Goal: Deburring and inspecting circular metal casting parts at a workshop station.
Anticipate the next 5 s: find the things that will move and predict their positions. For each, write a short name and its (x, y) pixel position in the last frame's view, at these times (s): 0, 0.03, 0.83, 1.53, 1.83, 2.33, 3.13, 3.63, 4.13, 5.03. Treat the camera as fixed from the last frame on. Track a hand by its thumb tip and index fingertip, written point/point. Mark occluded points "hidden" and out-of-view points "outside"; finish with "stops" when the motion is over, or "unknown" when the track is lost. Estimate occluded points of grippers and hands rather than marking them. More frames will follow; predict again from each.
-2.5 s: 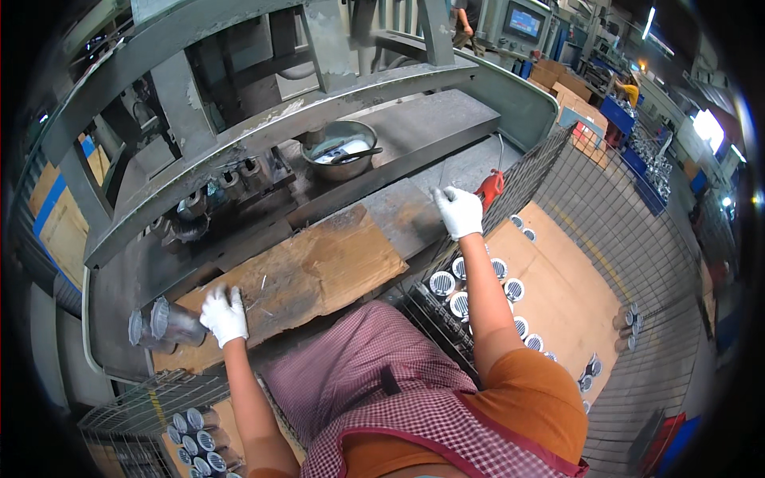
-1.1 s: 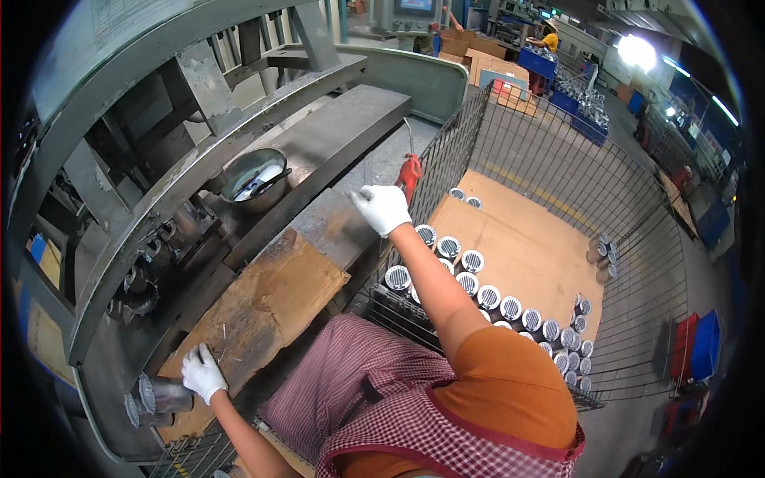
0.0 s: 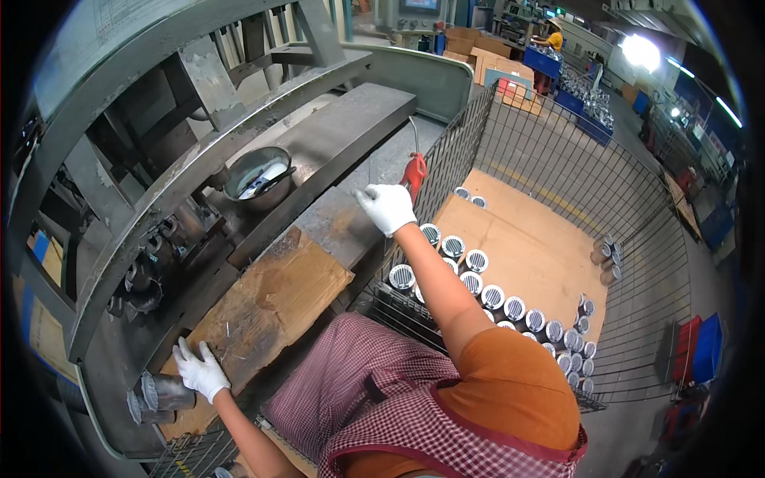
finned cylindrical metal casting: (189, 223) (189, 223) (189, 223) (189, 223) (189, 223) (189, 223) (189, 223) (192, 211) (210, 260) (231, 319)
finned cylindrical metal casting: (142, 288) (142, 288) (142, 288) (142, 288) (142, 288) (142, 288) (142, 288) (142, 288) (140, 283) (154, 250)
left hand: (199, 344)/(184, 342) (198, 344)/(182, 342) (201, 346)/(177, 338) (203, 343)/(182, 340) (209, 344)/(189, 339) (210, 346)/(205, 351) (211, 343)/(205, 346) (214, 341)/(208, 344) (173, 292)/(157, 297) (172, 255)/(163, 250)

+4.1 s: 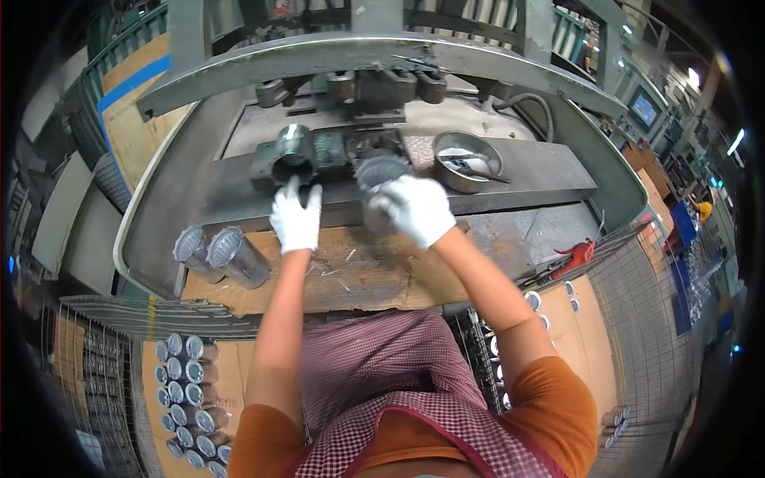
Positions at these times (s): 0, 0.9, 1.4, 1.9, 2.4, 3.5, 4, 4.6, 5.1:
finned cylindrical metal casting: (382, 191) (366, 253) (366, 253) (366, 253) (366, 253) (414, 249) (410, 263) (409, 265) (381, 263)
finned cylindrical metal casting: (294, 158) (339, 144) (348, 153) stops
finned cylindrical metal casting: (238, 257) (238, 257) (239, 264) (249, 219) (257, 162) (256, 171) stops
red air blow gun: (576, 256) (576, 256) (576, 256) (576, 256) (576, 256) (467, 287) (446, 296) (443, 300) (491, 276)
left hand: (316, 188)/(294, 180) (350, 161)/(343, 149) (242, 221)/(223, 238) (218, 207)/(227, 198) (281, 168)/(266, 166) (429, 269)/(431, 237) (420, 282)/(423, 254) (415, 282)/(414, 255) (405, 283)/(377, 253)
right hand: (375, 204)/(379, 198) (340, 185)/(363, 176) (348, 172)/(364, 172) (510, 218)/(516, 220) (532, 231)/(536, 238) (456, 296)/(462, 281) (435, 308)/(438, 297) (431, 312)/(443, 301) (473, 285)/(484, 278)

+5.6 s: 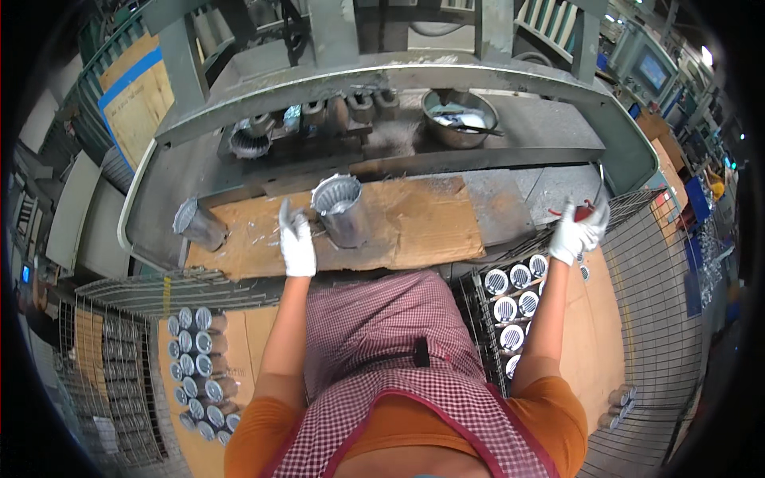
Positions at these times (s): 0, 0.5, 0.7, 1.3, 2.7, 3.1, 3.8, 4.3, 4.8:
finned cylindrical metal casting: (341, 210) (341, 210) (341, 210) (341, 210) (401, 241) (478, 269) (564, 344) (553, 319) hidden
dark-handled brush: (477, 129) (474, 122) (475, 128) (401, 129) (467, 128) stops
left hand: (301, 216)/(285, 202) (300, 215)/(294, 203) (302, 215)/(296, 204) (310, 215)/(306, 207) (422, 286)/(397, 258) (442, 313)/(449, 223) (396, 249)/(385, 221) (399, 252)/(391, 227) (386, 261)/(370, 241)
right hand: (571, 197)/(604, 197) (477, 130)/(483, 124) (481, 136)/(485, 131) (412, 150)/(415, 133) (486, 174)/(498, 150) (521, 272)/(485, 242) (563, 336)/(579, 344) (565, 308)/(577, 309) (555, 192)/(554, 190)

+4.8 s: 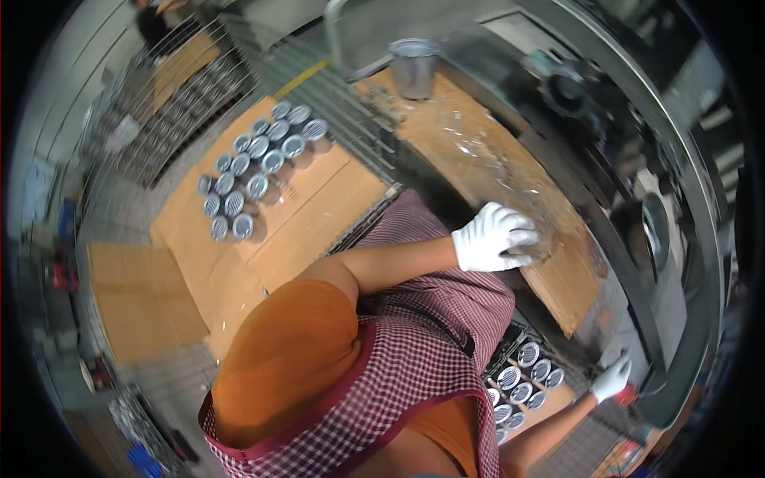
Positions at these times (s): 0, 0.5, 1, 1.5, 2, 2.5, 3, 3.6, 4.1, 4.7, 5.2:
finned cylindrical metal casting: (249, 227) (249, 227) (250, 228) (272, 234) (317, 219) (422, 96) (446, 100) stops
left hand: (522, 261)/(531, 236) (295, 220)/(277, 211) (259, 223)/(244, 228) (280, 232)/(272, 227) (312, 210)/(303, 211) (425, 92)/(404, 79) (520, 135)/(517, 119) (510, 160)/(505, 147) stops
right hand: (626, 355)/(626, 353) (632, 351)/(634, 351) (629, 357)/(625, 361) (625, 353)/(621, 358) (622, 358)/(615, 365) (625, 347)/(618, 355) (627, 348)/(626, 350) (632, 347)/(637, 347) stops

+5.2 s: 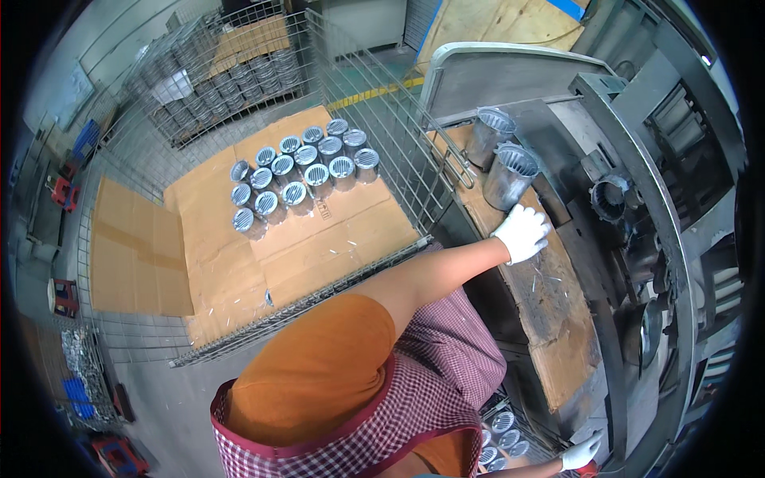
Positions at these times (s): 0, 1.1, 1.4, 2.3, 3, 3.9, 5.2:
left hand: (544, 244)/(539, 235) (532, 232)/(536, 215) (531, 236)/(537, 220) (539, 248)/(532, 240) (547, 245)/(544, 233) (531, 247)/(532, 233) (531, 243)/(528, 234)
right hand: (599, 436)/(603, 435) (594, 426)/(579, 437) (593, 429)/(577, 440) (600, 429)/(597, 435) (594, 437)/(600, 433) (594, 435)/(579, 444) (640, 266)/(641, 272)

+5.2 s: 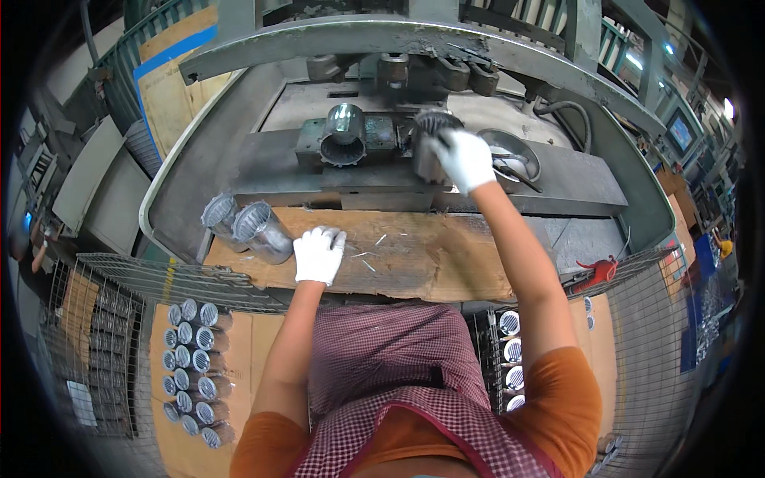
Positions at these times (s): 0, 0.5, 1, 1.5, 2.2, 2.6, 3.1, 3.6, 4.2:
finned cylindrical metal casting: (435, 146) (414, 237) (417, 239) (417, 239) (417, 239) (417, 239) (417, 239) (423, 226) (437, 250)
finned cylindrical metal casting: (343, 134) (304, 131) (392, 131) (402, 132) stops
finned cylindrical metal casting: (263, 232) (263, 232) (263, 232) (269, 233) (296, 178) (302, 131) (299, 145) stops
red air blow gun: (599, 272) (599, 272) (599, 272) (599, 272) (599, 272) (599, 272) (599, 272) (606, 266) (474, 291)
left hand: (342, 236)/(335, 232) (333, 137)/(312, 145) (396, 156)/(389, 146) (274, 166)/(260, 176) (269, 159)/(279, 158) (323, 138)/(309, 134) (326, 159)/(307, 159) (439, 246)/(402, 203) (438, 268)/(450, 243)
right hand: (428, 142)/(438, 141) (406, 249)/(415, 234) (389, 178)/(413, 172) (396, 155)/(412, 151) (547, 223)/(549, 219) (564, 241)/(566, 244) (569, 242)/(573, 246) (596, 255)/(606, 253) (451, 306)/(459, 295)

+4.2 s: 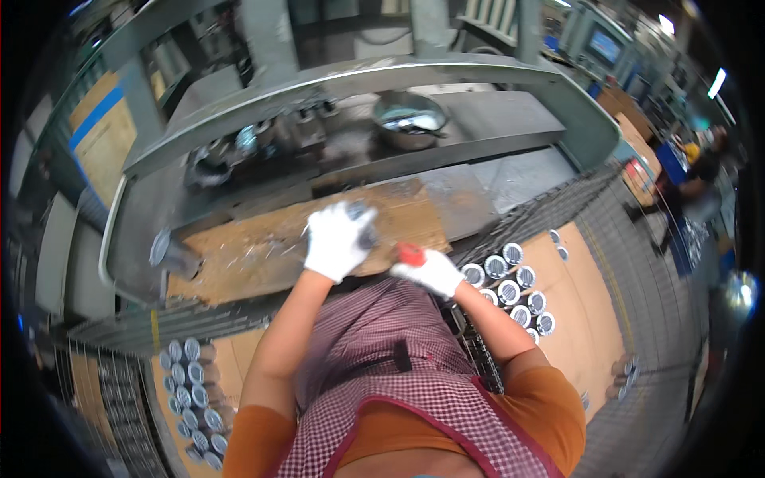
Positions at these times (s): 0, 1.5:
red air blow gun: (410, 255) (421, 237)
right hand: (393, 275)/(402, 263) (417, 252)/(418, 238)

